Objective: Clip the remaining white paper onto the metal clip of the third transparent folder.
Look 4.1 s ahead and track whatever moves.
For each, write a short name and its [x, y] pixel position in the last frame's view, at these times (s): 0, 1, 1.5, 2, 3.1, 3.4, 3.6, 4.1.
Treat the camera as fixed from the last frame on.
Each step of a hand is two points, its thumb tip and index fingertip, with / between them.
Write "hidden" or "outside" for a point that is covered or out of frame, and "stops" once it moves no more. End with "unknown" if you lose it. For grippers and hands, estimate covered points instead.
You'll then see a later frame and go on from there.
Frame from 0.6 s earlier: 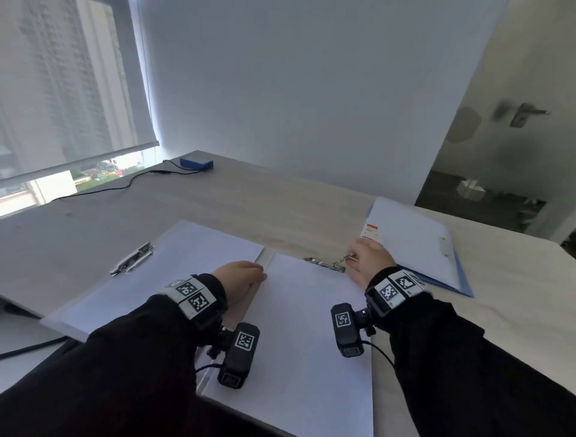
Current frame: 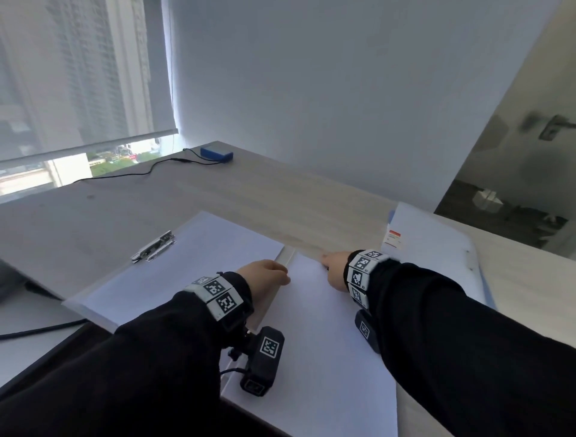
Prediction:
transparent clip folder with white paper: [279, 311] [279, 311] [287, 308] [383, 263] [469, 309] [454, 298] [450, 291] [462, 234]
left hand: [286, 278]/[286, 272] [290, 281]/[291, 280] [291, 276]/[287, 273] [322, 252]/[327, 259] [430, 337]/[420, 285] [404, 302]/[400, 299] [401, 282]/[404, 281] [421, 225]/[430, 221]
right hand: [335, 273]/[327, 266] [425, 328]/[411, 321] [381, 366]/[365, 360] [484, 339]/[472, 315] [550, 339]/[553, 339] [534, 333]/[544, 329] [511, 330]/[524, 327] [519, 278]/[512, 266]

